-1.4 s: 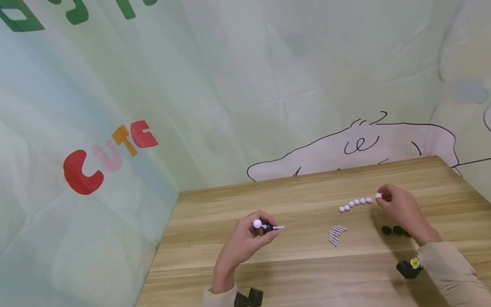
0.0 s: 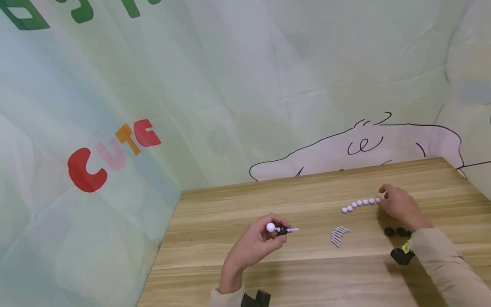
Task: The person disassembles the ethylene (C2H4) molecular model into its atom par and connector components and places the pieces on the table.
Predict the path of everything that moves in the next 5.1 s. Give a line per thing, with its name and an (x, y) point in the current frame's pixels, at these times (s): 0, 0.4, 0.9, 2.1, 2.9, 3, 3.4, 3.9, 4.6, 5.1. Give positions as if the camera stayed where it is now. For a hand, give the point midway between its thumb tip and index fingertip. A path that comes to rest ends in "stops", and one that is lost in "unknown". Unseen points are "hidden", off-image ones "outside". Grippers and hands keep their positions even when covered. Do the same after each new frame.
white connector rod: (293, 229) (299, 232) (302, 235) (313, 234) (334, 249) (333, 249) (334, 248) hidden hidden hidden
white atom ball: (271, 227) (276, 227) (279, 228) (272, 222) (275, 216) (278, 217) (289, 219) (297, 224) (306, 244) (308, 250)
white connector rod: (277, 229) (282, 229) (285, 231) (279, 227) (276, 222) (278, 224) (286, 225) (291, 229) (298, 243) (299, 250)
black atom ball: (282, 230) (287, 231) (290, 232) (284, 230) (276, 227) (279, 228) (283, 230) (285, 233) (290, 242) (289, 248)
left hand: (279, 231) (282, 231) (284, 232) (278, 230) (270, 227) (272, 228) (276, 229) (280, 232) (289, 244) (287, 250)

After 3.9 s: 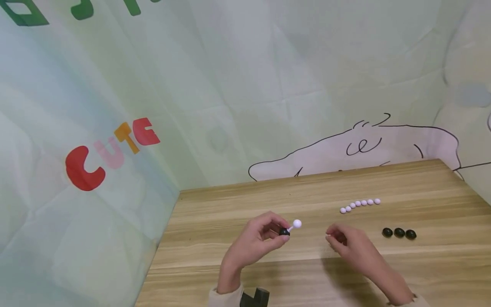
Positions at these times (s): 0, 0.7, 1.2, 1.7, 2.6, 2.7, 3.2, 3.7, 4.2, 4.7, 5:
white atom ball: (297, 223) (306, 244) (308, 249) (320, 245) (337, 210) stops
white connector rod: (291, 229) (298, 243) (299, 249) (288, 245) (287, 241) (289, 242) (292, 244) (294, 237) (300, 237) (301, 241) (301, 242)
black atom ball: (285, 233) (290, 242) (289, 248) (276, 244) (277, 238) (278, 239) (282, 241) (284, 235) (292, 236) (292, 241) (292, 242)
left hand: (279, 232) (288, 243) (287, 250) (273, 244) (274, 240) (276, 241) (278, 241) (279, 233) (286, 235) (286, 242) (286, 243)
right hand: (314, 236) (294, 243) (295, 248) (309, 241) (327, 209) (327, 210) (325, 210) (318, 203) (292, 234) (293, 239) (293, 240)

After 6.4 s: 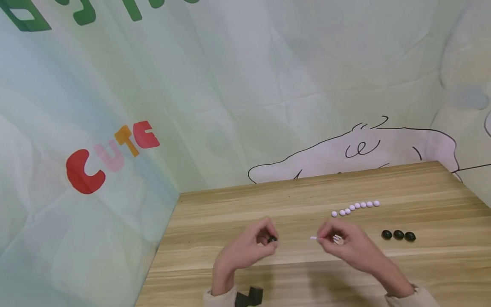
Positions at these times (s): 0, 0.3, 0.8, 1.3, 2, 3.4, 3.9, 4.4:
white connector rod: (332, 235) (341, 232) (330, 255) (333, 253) (334, 253) hidden hidden hidden
black atom ball: (272, 240) (255, 232) (269, 239) (296, 246) (351, 227) (371, 231) (373, 232) hidden
left hand: (267, 240) (250, 232) (264, 240) (290, 244) (343, 227) (359, 229) (363, 229) unknown

